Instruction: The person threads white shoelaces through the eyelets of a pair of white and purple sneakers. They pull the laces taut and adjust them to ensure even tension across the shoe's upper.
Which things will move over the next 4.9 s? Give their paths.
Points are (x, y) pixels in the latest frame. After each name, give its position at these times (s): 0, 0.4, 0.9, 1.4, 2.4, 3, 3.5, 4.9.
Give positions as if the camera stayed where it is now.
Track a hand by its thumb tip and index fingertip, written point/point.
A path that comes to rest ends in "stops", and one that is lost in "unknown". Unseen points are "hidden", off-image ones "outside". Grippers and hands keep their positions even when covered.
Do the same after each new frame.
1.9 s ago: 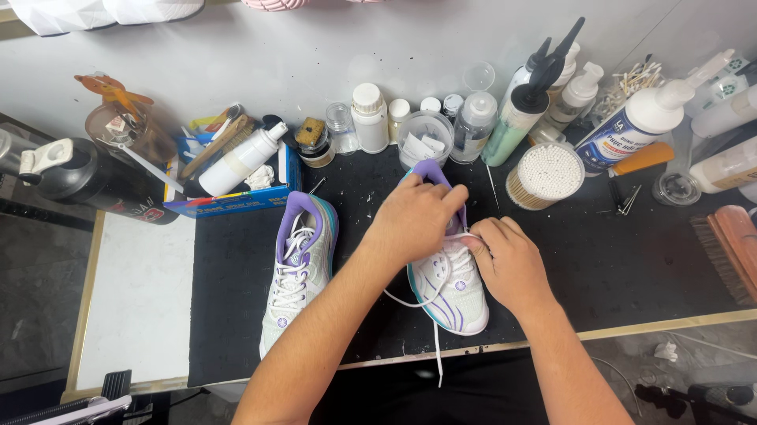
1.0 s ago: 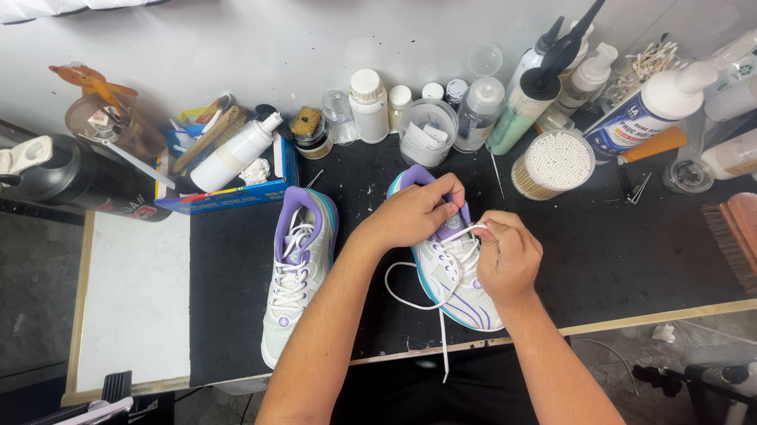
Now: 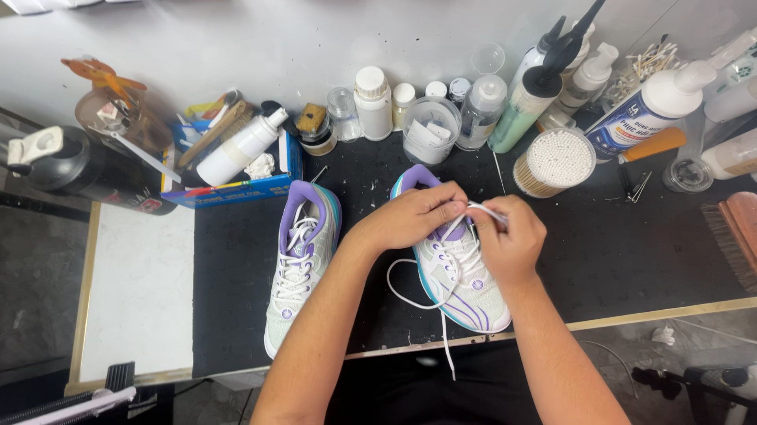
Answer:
white and purple sneaker: (450, 256) (448, 245) (439, 241) (447, 250) (447, 245) (440, 251) (444, 250) (437, 247)
white shoelace: (448, 240) (433, 236) (434, 240) (448, 267) (438, 245) stops
left hand: (459, 221)/(458, 215) (367, 177)/(375, 178) (434, 285)/(425, 267) (457, 246)/(455, 230) (415, 226)/(421, 203) (402, 168)/(406, 151) (428, 198)/(429, 184) (397, 288)/(396, 279)
right hand: (474, 208)/(490, 204) (497, 228)/(506, 208) (472, 250)/(468, 234) (479, 226)/(461, 214) (466, 234)/(456, 224) (425, 217)/(420, 205) (429, 209)/(429, 204) (464, 255)/(465, 243)

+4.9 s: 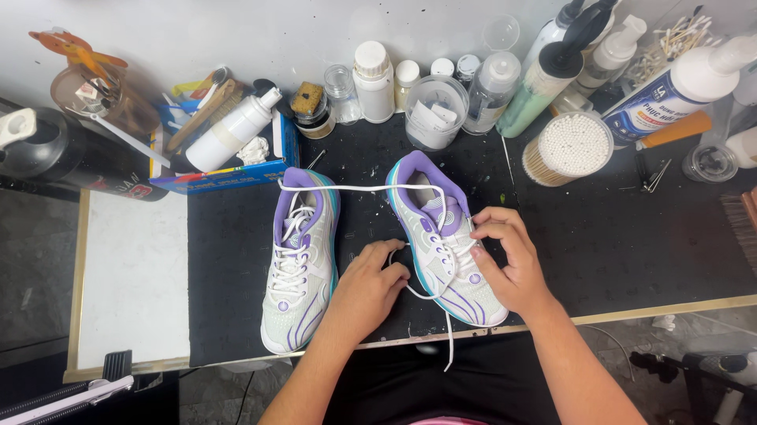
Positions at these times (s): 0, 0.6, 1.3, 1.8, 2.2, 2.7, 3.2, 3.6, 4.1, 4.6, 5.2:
white and purple sneaker: (447, 241) (442, 237) (443, 230) (439, 231) (440, 232) (443, 233) (419, 234) (409, 237) stops
white shoelace: (444, 242) (429, 230) (431, 225) (437, 241) (438, 241) (444, 239) (426, 239) (415, 242) stops
left hand: (402, 282)/(402, 272) (359, 255)/(361, 254) (353, 277)/(358, 273) (359, 314)/(350, 299) (354, 311)/(349, 290) (430, 248)/(434, 233) (407, 242)/(402, 235) (399, 250)/(392, 243) (391, 248)/(388, 240) (405, 244)/(402, 236) (410, 243)/(403, 231)
right hand: (475, 248)/(476, 235) (473, 247)/(467, 237) (472, 238)/(467, 226) (467, 235)/(463, 226) (463, 226)/(460, 201) (439, 211)/(414, 179) (434, 205)/(426, 185) (420, 216)/(413, 193) (421, 238)/(405, 195) (424, 240)/(408, 209) (425, 244)/(425, 230)

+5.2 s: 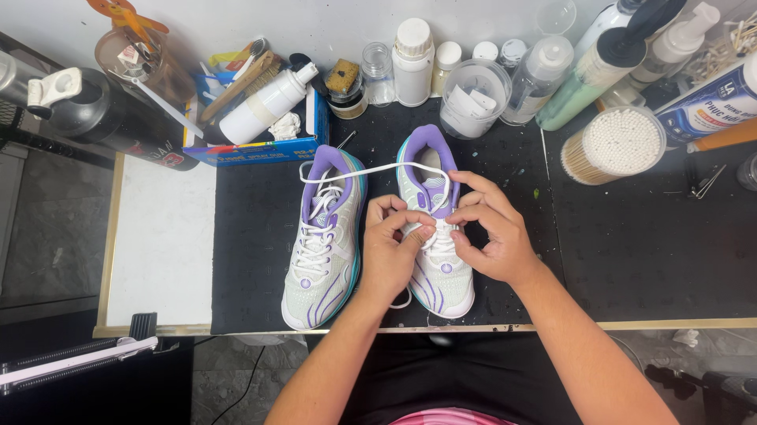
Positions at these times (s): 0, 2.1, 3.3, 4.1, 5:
white shoelace: (438, 230) (470, 235) (447, 231) stops
left hand: (436, 231)/(430, 218) (445, 211)/(464, 175) (427, 221)/(462, 158) (433, 223)/(465, 161) (438, 221)/(465, 162)
right hand: (452, 233)/(454, 219) (634, 206)/(638, 195) (458, 225)/(471, 235) (455, 239)/(466, 235) (462, 240)/(458, 231)

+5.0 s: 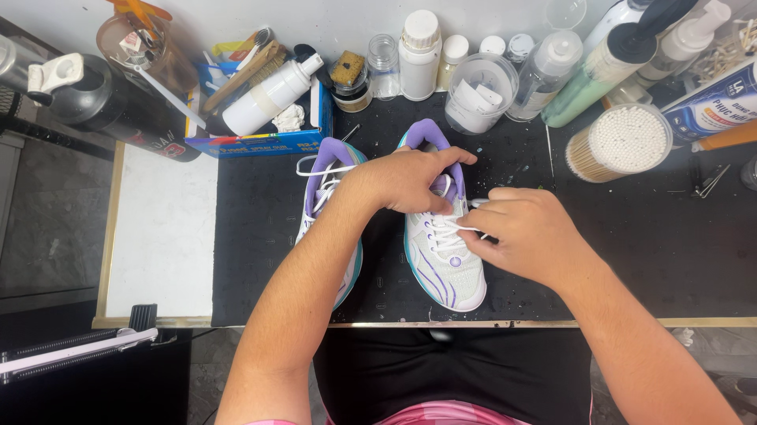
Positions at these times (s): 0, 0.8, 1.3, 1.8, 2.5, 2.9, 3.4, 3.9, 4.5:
white and purple sneaker: (441, 224) (445, 228) (445, 227) (445, 227) (444, 226) (444, 228) (451, 225) (456, 223) (457, 223)
white shoelace: (451, 228) (452, 230) (451, 231) (452, 233) (452, 233) (452, 232) (470, 213) (480, 204) (473, 215)
left hand: (444, 216)/(472, 157) (449, 199)/(487, 164) (458, 199)/(483, 144) (438, 227)/(488, 182) (448, 221)/(487, 185) (449, 220)/(484, 186) (458, 206)/(469, 171) (474, 226)/(473, 207) (461, 213)/(456, 200)
right hand: (468, 235)/(465, 226) (457, 224)/(462, 215) (463, 219)/(465, 211) (463, 215)/(466, 208) (465, 228)/(467, 215) (462, 222)/(468, 212) (526, 213)/(527, 207) (512, 195)/(510, 188) (483, 204)/(483, 196)

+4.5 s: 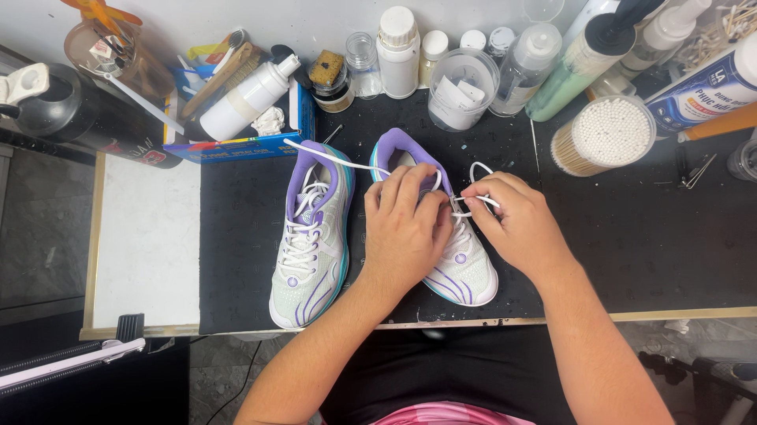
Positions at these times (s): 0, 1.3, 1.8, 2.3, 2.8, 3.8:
white and purple sneaker: (442, 222) (428, 221) (420, 213) (429, 215) (442, 214) (447, 220)
white shoelace: (462, 213) (423, 200) (398, 193) (398, 193) (438, 200) (450, 215)
left hand: (446, 212)/(441, 199) (341, 171)/(342, 172) (102, 126)/(105, 133) (35, 129)/(44, 133) (233, 122)/(228, 121) (449, 187)/(438, 183)
right hand: (469, 202)/(469, 194) (450, 192)/(442, 190) (453, 188)/(450, 189) (453, 184)/(459, 187) (472, 200)/(462, 188) (468, 203)/(473, 199)

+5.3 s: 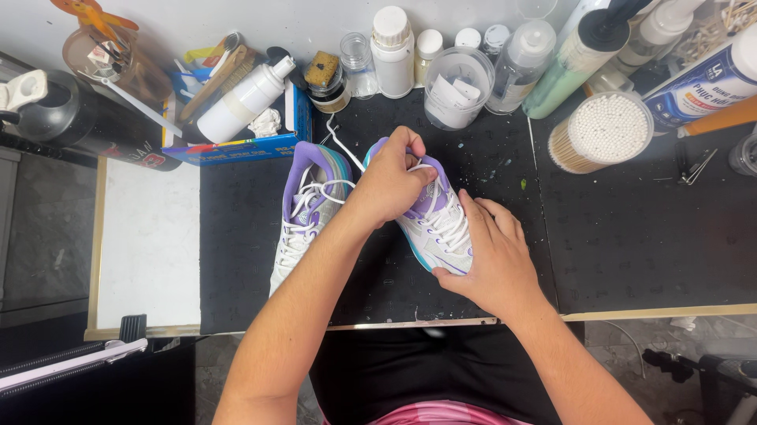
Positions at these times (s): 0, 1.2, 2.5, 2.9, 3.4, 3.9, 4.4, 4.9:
white and purple sneaker: (438, 220) (443, 221) (430, 227) (440, 229) (433, 235) (432, 239) (432, 239) (443, 230)
white shoelace: (444, 215) (443, 215) (419, 181) (432, 212) (434, 207) (444, 218) (444, 226) (426, 194)
left hand: (433, 174)/(420, 159) (436, 214)/(428, 173) (390, 170)/(388, 146) (390, 226)/(383, 199) (390, 152)/(384, 136) (424, 145)/(416, 137) (365, 166)/(385, 169) (75, 181)/(153, 175)
right hand: (440, 276)/(465, 193) (453, 217)/(445, 186) (429, 218)/(437, 213) (458, 200)/(441, 181) (443, 223)/(431, 212) (466, 273)/(471, 265) (551, 187)/(555, 157) (448, 212)/(439, 170)

